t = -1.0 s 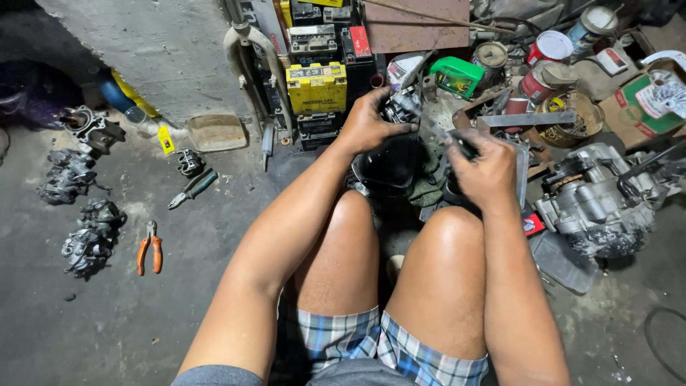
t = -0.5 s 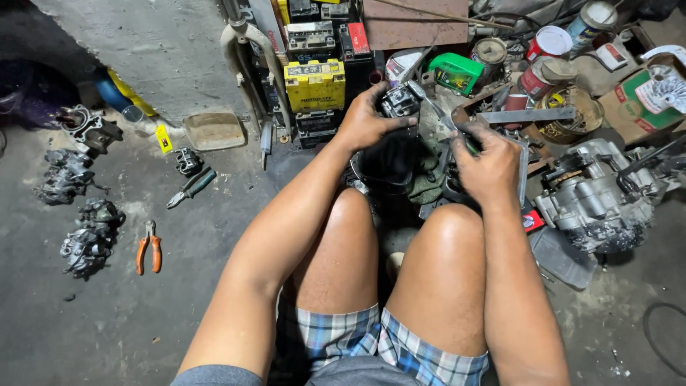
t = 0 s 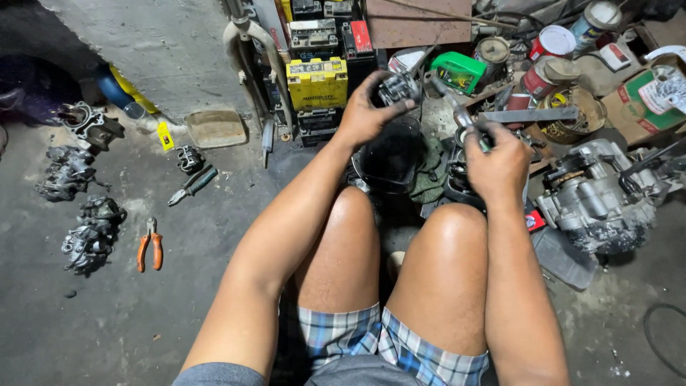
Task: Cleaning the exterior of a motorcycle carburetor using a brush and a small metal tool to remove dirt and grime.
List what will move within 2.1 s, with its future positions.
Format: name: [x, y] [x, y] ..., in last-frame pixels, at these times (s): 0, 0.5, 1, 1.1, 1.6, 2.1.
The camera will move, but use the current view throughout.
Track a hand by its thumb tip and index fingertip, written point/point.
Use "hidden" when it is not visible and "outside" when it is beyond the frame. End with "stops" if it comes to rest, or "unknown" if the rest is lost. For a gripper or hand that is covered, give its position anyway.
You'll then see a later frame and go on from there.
small metal carburetor: [397, 90] [399, 93] [397, 89] [401, 79] [394, 82] [387, 74]
green-handled cleaning brush: [465, 118] [442, 156] [454, 119] [458, 110] [451, 116] [447, 113]
left hand: [415, 109]/[398, 81] [407, 114]/[395, 79] [405, 108]/[385, 78] [407, 104]/[390, 69] [406, 104]/[382, 72] [402, 96]/[378, 49]
right hand: [474, 135]/[474, 131] [448, 166]/[448, 151] [465, 133]/[473, 122] [468, 128]/[474, 119] [461, 130]/[465, 121] [456, 129]/[458, 115]

